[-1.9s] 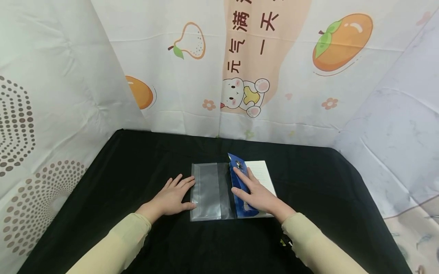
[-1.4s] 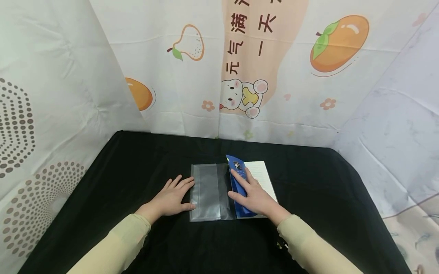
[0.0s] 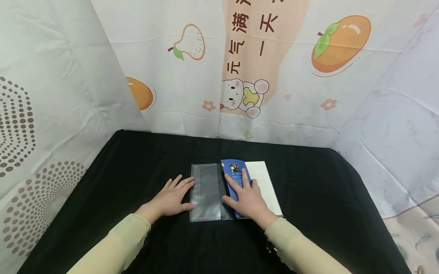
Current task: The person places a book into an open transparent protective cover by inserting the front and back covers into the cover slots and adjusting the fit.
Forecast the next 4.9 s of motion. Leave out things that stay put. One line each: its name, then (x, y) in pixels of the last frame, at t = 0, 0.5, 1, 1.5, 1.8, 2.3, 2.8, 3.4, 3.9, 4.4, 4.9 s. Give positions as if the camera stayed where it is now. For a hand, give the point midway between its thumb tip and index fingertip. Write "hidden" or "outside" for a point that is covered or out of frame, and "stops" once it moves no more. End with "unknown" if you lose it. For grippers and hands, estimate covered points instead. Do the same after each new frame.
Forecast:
right hand: (229, 187) (228, 187) (228, 188) (229, 190) (229, 190) (231, 190) (232, 189) (233, 188) (235, 185) stops

